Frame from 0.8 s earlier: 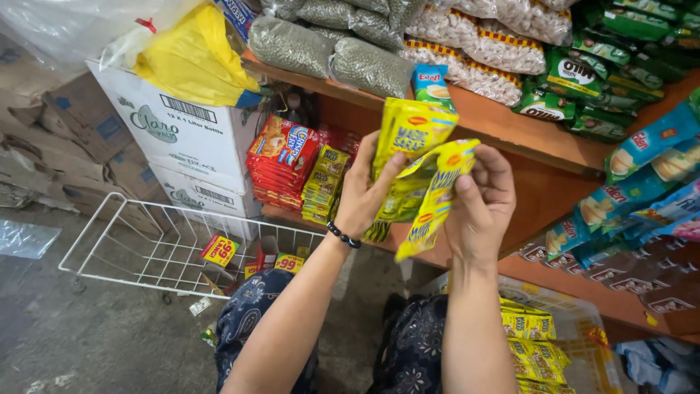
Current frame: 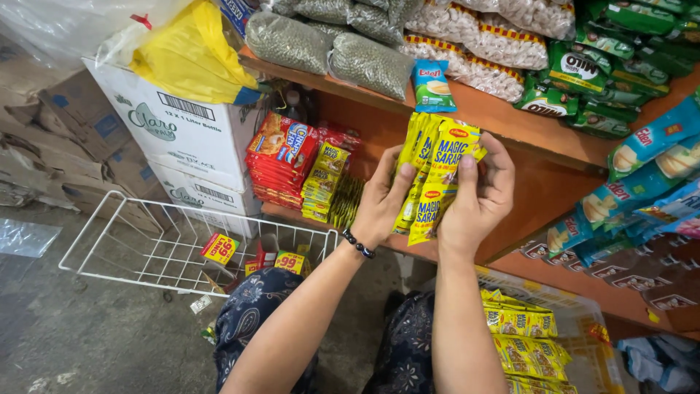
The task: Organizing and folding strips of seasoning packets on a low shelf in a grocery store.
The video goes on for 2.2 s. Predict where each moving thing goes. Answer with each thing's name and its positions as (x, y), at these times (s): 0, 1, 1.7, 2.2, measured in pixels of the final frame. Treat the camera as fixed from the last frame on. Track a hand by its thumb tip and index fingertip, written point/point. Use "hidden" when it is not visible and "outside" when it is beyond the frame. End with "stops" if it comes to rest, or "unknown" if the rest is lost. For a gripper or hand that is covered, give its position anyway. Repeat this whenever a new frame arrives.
yellow Magic Sarap seasoning packet strips: (435, 175) (407, 156) (409, 177) (406, 192)
left hand: (411, 166)/(414, 151) (400, 159)/(387, 132) (402, 167)/(408, 166) (392, 178)/(396, 184)
right hand: (468, 158)/(485, 139) (507, 163)/(515, 159) (416, 171)/(426, 155) (409, 182)/(424, 178)

